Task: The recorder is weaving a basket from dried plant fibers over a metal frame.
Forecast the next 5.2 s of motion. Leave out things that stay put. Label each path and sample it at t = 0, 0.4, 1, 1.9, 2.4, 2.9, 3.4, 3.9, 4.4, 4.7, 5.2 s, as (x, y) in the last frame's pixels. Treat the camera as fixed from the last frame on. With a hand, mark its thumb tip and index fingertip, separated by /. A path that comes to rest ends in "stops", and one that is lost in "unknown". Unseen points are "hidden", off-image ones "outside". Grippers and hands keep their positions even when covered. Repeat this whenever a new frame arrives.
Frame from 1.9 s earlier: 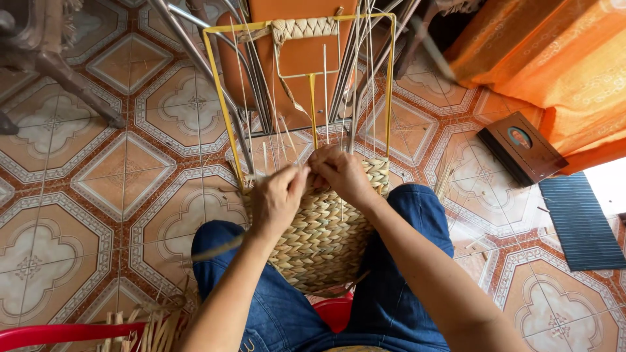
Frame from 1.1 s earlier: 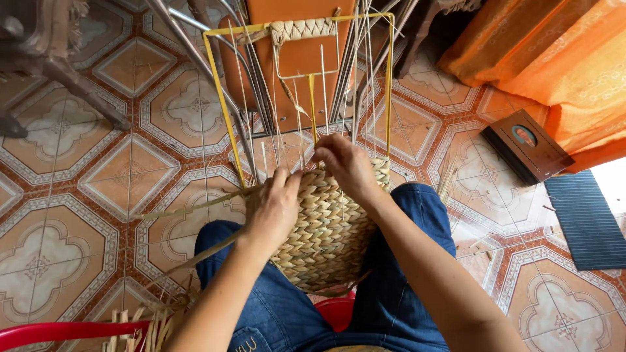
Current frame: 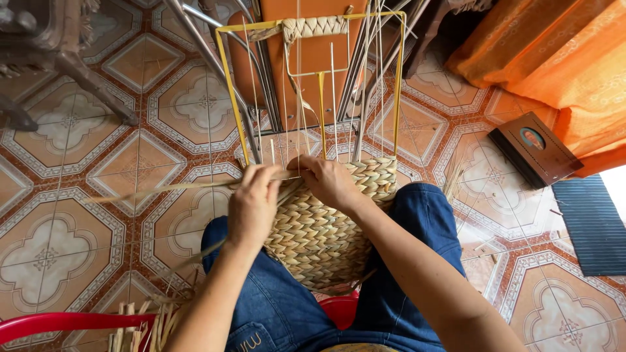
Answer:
dried fiber strand: (176, 189) (204, 215) (216, 101) (255, 240) (193, 196) (192, 203) (207, 84) (241, 238) (188, 221) (179, 167) (251, 112)
tapered dried fiber strand: (210, 249) (204, 245) (187, 246) (267, 183) (200, 284) (223, 273) (244, 262) (196, 200) (171, 226) (154, 244) hidden
left hand: (284, 179)/(282, 170) (294, 195)/(278, 175) (286, 171)/(277, 170) (261, 185)/(254, 182) (283, 202)/(267, 183) (262, 191)/(264, 178) (271, 171)/(275, 170) (250, 188)/(245, 186) (252, 198)/(255, 186) (249, 186)/(235, 180) (253, 169)/(257, 171)
right hand: (302, 168)/(298, 166) (305, 162)/(308, 157) (290, 173)/(291, 165) (287, 177)/(285, 170) (287, 172)/(291, 168) (273, 187)/(270, 176) (285, 171)/(286, 167) (273, 180)/(273, 173) (275, 168)/(275, 164) (259, 184)/(261, 176) (274, 171)/(276, 167)

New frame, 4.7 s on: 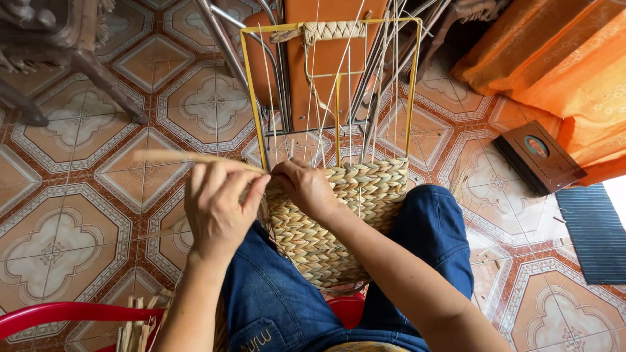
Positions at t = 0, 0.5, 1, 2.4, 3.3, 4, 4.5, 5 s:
dried fiber strand: (201, 158) (269, 109) (273, 114) (205, 188) (222, 179) (221, 185) (172, 183) (303, 131)
tapered dried fiber strand: (171, 233) hidden hidden (175, 213) (259, 219) (227, 219) (230, 194) (233, 172)
left hand: (269, 180)/(256, 172) (270, 164)/(272, 166) (274, 177)/(275, 177) (271, 194)/(262, 194) (234, 176)/(238, 175) (282, 214)/(266, 198) (260, 184)/(262, 180) (266, 182)/(279, 176)
right hand: (274, 179)/(277, 172) (288, 168)/(290, 163) (285, 171)/(285, 167) (272, 173)/(274, 165) (274, 160)/(275, 160) (256, 183)/(263, 175) (244, 172)/(246, 166) (283, 166)/(286, 154)

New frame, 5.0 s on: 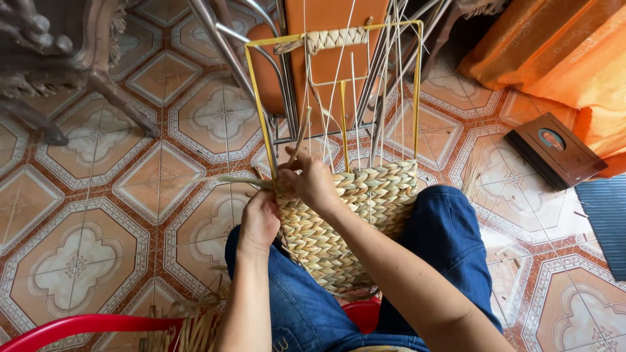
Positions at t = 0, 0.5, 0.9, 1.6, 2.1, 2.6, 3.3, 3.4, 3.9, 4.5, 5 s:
dried fiber strand: (301, 135) (310, 195) (312, 189) (308, 176) stops
tapered dried fiber strand: (235, 180) (264, 204) (290, 225) (303, 218) (292, 195) (280, 145) (321, 205) (325, 204) stops
left hand: (269, 187)/(281, 181) (274, 185)/(274, 173) (278, 181)/(276, 178) (286, 176)/(292, 167) (278, 170)/(283, 167) (279, 173)/(281, 170) (289, 166)/(293, 168) (285, 167)/(289, 166) (268, 180)/(276, 176) (269, 192)/(274, 186) (207, 336)/(195, 331)
right hand: (283, 171)/(286, 158) (287, 209)/(281, 199) (298, 185)/(291, 175) (316, 181)/(320, 159) (311, 200)/(297, 195) (292, 179)/(290, 167) (324, 180)/(329, 173) (328, 177)/(335, 173) (330, 179)/(334, 174) (333, 183)/(334, 176) (338, 181)/(336, 174)

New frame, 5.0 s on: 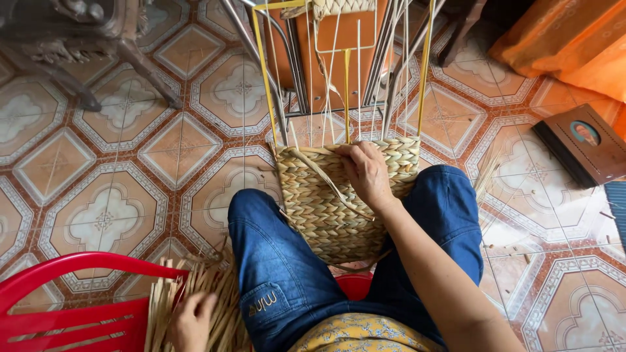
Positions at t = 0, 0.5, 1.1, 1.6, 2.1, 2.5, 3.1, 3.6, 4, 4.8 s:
tapered dried fiber strand: (328, 182) (328, 182) (328, 182) (328, 182) (334, 182) (322, 190) (325, 196) (322, 146) (309, 135) (327, 146)
long pale yellow fiber strand: hidden (191, 283) (224, 228) (261, 267) (334, 202) (391, 151) (388, 153) (398, 160) (397, 166) (410, 163)
left hand: (211, 295)/(201, 289) (193, 304)/(186, 301) (223, 233)/(231, 225) (332, 188)/(332, 183) (296, 148)/(292, 142) (291, 153)/(287, 150) (292, 151)/(288, 147) (306, 152)/(309, 147) (297, 143)/(302, 143) (309, 145)/(303, 135)

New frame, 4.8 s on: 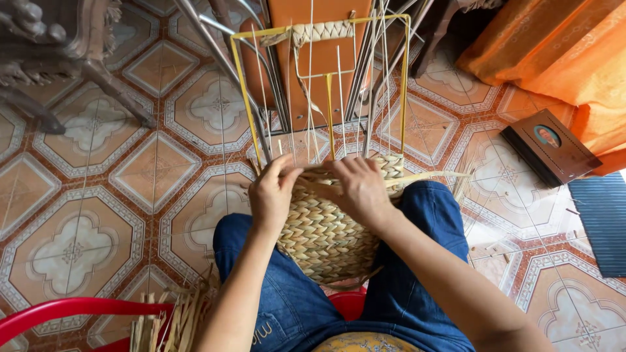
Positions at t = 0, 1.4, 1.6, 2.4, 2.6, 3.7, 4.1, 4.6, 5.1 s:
tapered dried fiber strand: (313, 167) (330, 198) (332, 199) (334, 175) (330, 149) (327, 166) (331, 165) (333, 166) (339, 164)
long pale yellow fiber strand: (396, 181) (400, 176) (398, 176) (408, 179) (399, 178) (383, 184) (383, 183) (388, 183) (392, 180)
long tan fiber strand: hidden hidden hidden hidden hidden hidden hidden (176, 309) (265, 214)
left hand: (295, 169)/(288, 159) (311, 170)/(315, 165) (310, 160)/(314, 159) (314, 171)/(318, 164) (315, 165)/(314, 163) (238, 196)/(239, 184) (181, 333)/(171, 330) (173, 331)/(168, 329) (257, 229)/(262, 227)
right hand: (324, 185)/(333, 169) (326, 166)/(327, 150) (325, 176)/(327, 160) (339, 180)/(332, 173) (332, 157)/(327, 153) (348, 168)/(358, 166) (355, 172)/(358, 165) (356, 173)/(359, 166) (361, 173)/(362, 164)

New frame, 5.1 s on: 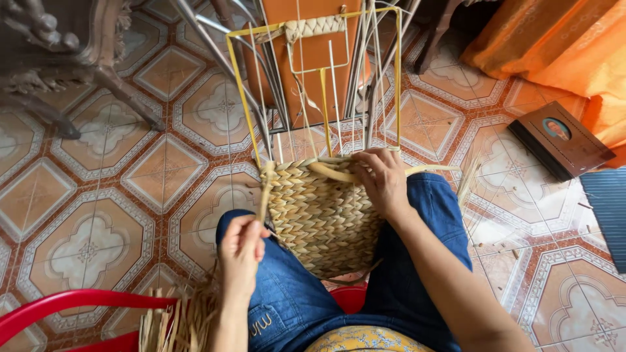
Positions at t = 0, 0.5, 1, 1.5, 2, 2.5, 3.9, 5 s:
long pale yellow fiber strand: (386, 174) (374, 177) (373, 178) (359, 180) (393, 172) (403, 161) (310, 92) (415, 152)
long tan fiber strand: (262, 210) (431, 140) (483, 151) (410, 161) (412, 161) (408, 157) (341, 163) (339, 158)
left hand: (255, 226)/(260, 223) (311, 171)/(309, 168) (314, 158)/(314, 152) (310, 169)/(308, 165) (310, 151)/(305, 149) (323, 154)/(316, 159) (326, 158)/(326, 159) (320, 162)/(336, 151)
right hand: (355, 168)/(356, 159) (513, 119)/(506, 120) (431, 129)/(427, 132) (324, 157)/(324, 149) (322, 161)/(330, 151) (330, 150)/(335, 143) (348, 151)/(346, 155) (347, 165)/(354, 154)

